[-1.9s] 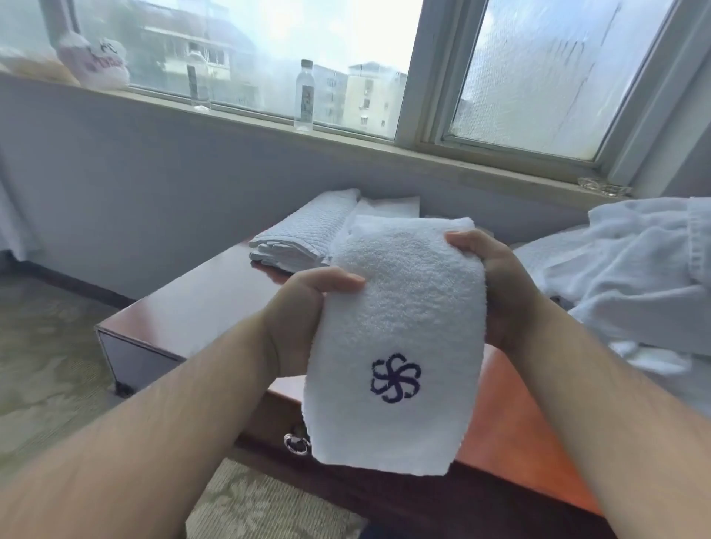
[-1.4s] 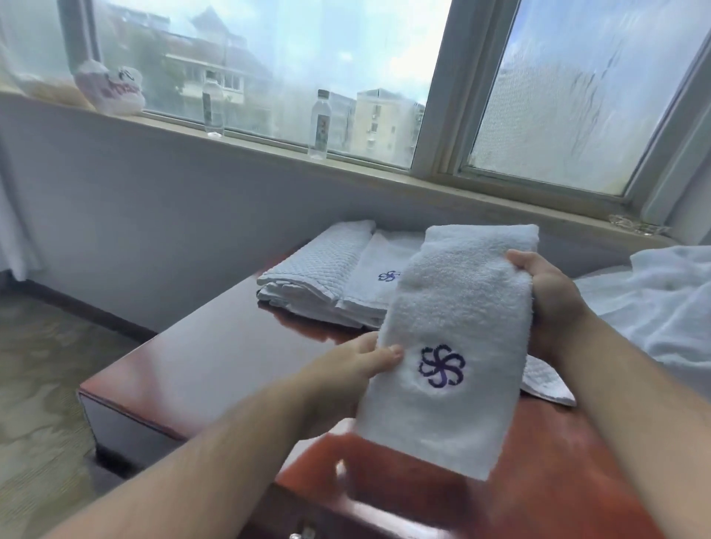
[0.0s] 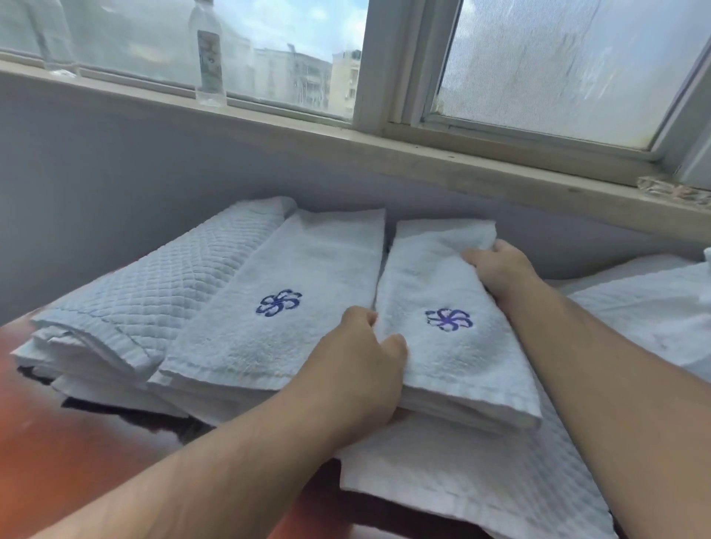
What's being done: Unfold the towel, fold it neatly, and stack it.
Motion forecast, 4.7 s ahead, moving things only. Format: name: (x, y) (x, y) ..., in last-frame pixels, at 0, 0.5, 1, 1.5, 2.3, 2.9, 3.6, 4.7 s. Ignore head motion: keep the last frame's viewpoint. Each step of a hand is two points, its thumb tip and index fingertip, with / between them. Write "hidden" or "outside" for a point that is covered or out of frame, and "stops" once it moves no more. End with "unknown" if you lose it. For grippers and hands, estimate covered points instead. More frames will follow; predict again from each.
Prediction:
white towel with red logo: (675, 322) (675, 322) (675, 322) (675, 322) (681, 382) (701, 424) (617, 483) (515, 421)
left hand: (397, 326)/(379, 307) (405, 336)/(397, 304) (402, 417)/(388, 341) outside/(555, 475) outside unknown
right hand: (458, 259)/(459, 252) (453, 257)/(477, 231) (463, 361)/(463, 323) outside outside unknown

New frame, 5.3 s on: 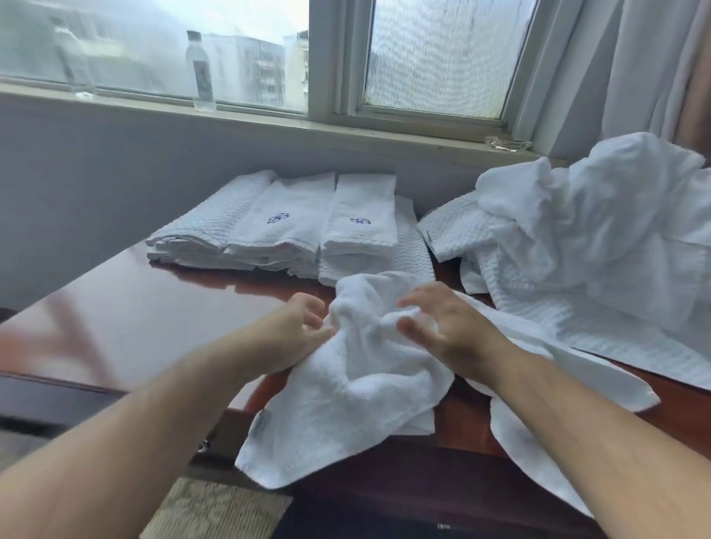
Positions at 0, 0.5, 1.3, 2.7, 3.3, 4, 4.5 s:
white towel with red logo: (383, 361) (381, 362) (369, 368) (362, 386) (346, 368) (379, 410) (400, 434)
left hand: (339, 328)/(328, 307) (338, 293)/(344, 314) (318, 322)/(321, 309) (328, 336)/(347, 318) (460, 403)/(439, 346) (440, 422)/(443, 349) (467, 386)/(465, 346)
right hand: (400, 316)/(394, 310) (419, 345)/(429, 349) (398, 337)/(412, 352) (391, 327)/(389, 334) (491, 413)/(514, 407) (581, 363)/(576, 384) (581, 369)/(627, 410)

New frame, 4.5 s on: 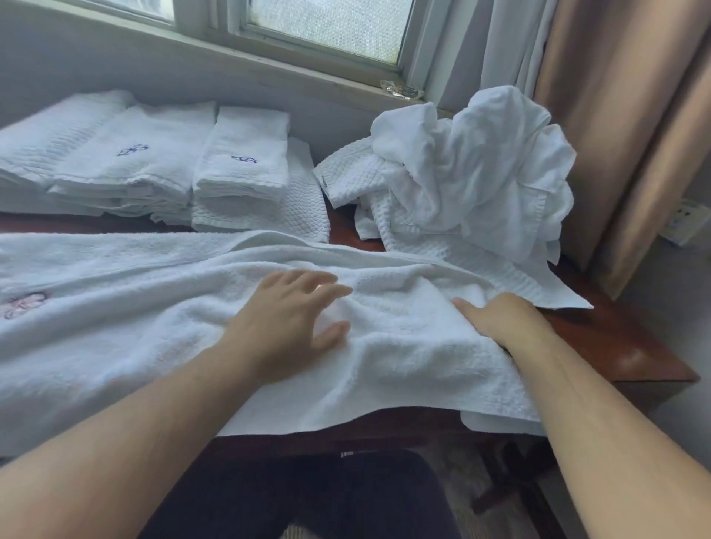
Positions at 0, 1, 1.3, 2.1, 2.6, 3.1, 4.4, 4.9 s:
white towel with red logo: (289, 378) (329, 357) (326, 345) (202, 328) (226, 328) (223, 346) (208, 342) (207, 339)
left hand: (351, 322)/(352, 285) (357, 320)/(360, 301) (325, 301)/(321, 268) (101, 238)/(115, 231) (63, 235)/(56, 221) (17, 225)/outside (25, 217)/(34, 214) outside
right hand: (452, 299)/(484, 329) (415, 293)/(433, 279) (442, 302)/(440, 295) (199, 272)/(201, 271) (171, 269)/(161, 270) (132, 288)/(123, 281) (131, 285)/(111, 277) (146, 292)/(123, 265)

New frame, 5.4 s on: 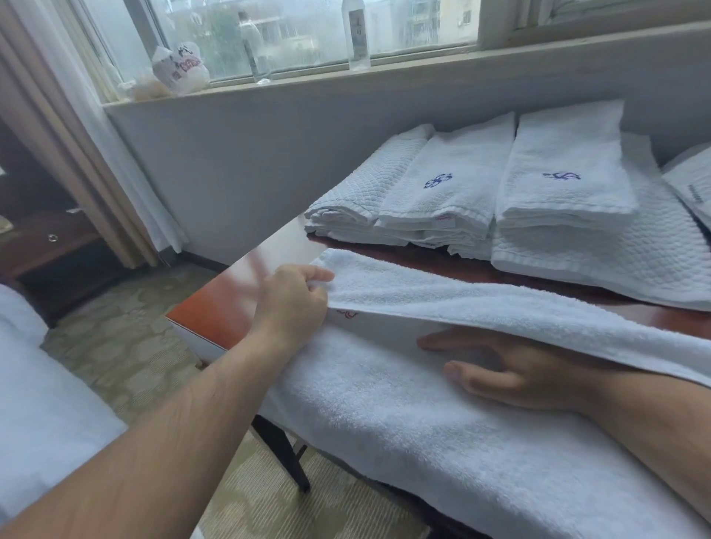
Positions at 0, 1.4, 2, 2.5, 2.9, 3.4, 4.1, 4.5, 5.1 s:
white towel with red logo: (511, 417) (671, 510) (681, 508) (638, 474) (657, 489) (695, 500) (705, 491) outside (709, 506)
left hand: (310, 285)/(331, 273) outside outside (686, 413)/(637, 331) outside outside outside outside outside
right hand: (442, 368)/(419, 344) outside outside outside outside outside unknown

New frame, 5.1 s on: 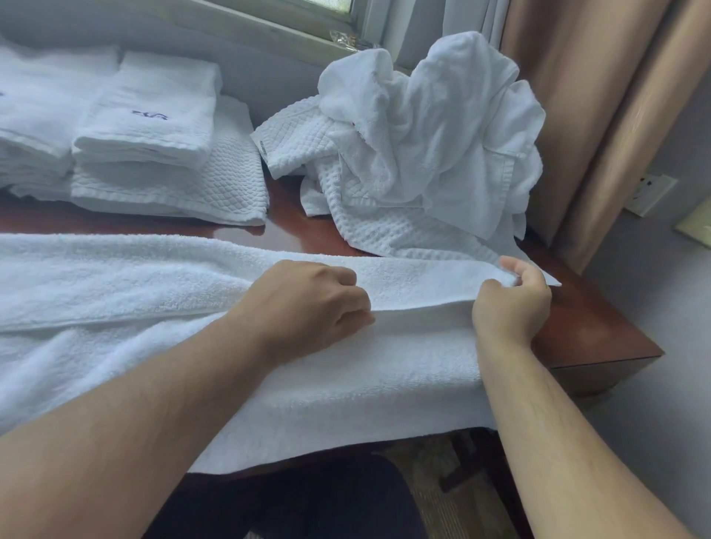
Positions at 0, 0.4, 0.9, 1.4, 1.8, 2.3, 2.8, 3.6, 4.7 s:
white towel with red logo: (256, 350) (256, 349) (235, 353) (195, 376) (194, 382) (178, 386) (142, 360) (68, 368) (162, 318)
left hand: (372, 305)/(351, 310) (374, 310)/(359, 311) (191, 294)/(232, 263) outside outside outside outside outside outside
right hand: (498, 289)/(501, 256) (427, 248)/(430, 247) (405, 277)/(428, 258) (29, 301)/(69, 243) (2, 325)/(35, 266) (37, 319)/(31, 291) outside outside (19, 278)/(84, 289)

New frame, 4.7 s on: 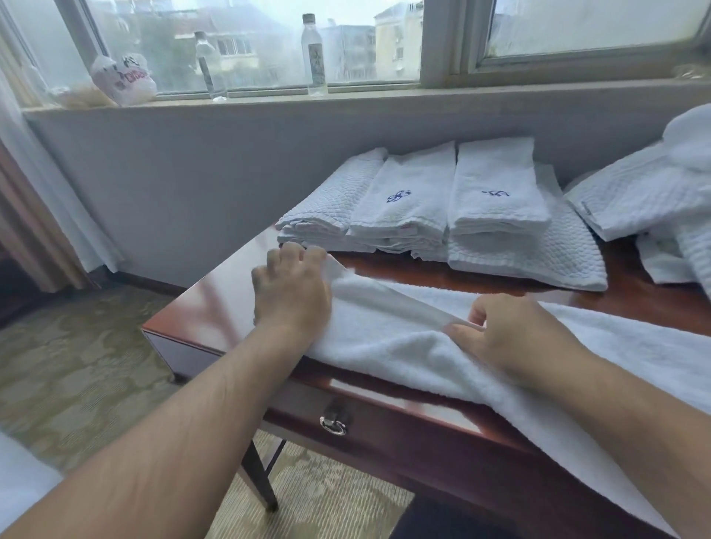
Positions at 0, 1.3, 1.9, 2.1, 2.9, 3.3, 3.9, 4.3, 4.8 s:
white towel with red logo: (533, 372) (561, 372) (555, 371) (545, 359) (595, 368) (590, 375) (554, 365) (548, 366) (581, 378)
left hand: (326, 276)/(321, 254) (497, 285)/(482, 289) (566, 307)/(566, 289) outside outside/(698, 322) outside/(692, 342) (703, 335)/(657, 338) (686, 337)/(683, 330) (582, 314)/(557, 294)
right hand: (444, 321)/(477, 335) (695, 358)/(710, 379) (688, 350)/outside outside outside outside outside outside (696, 364)/(688, 370)

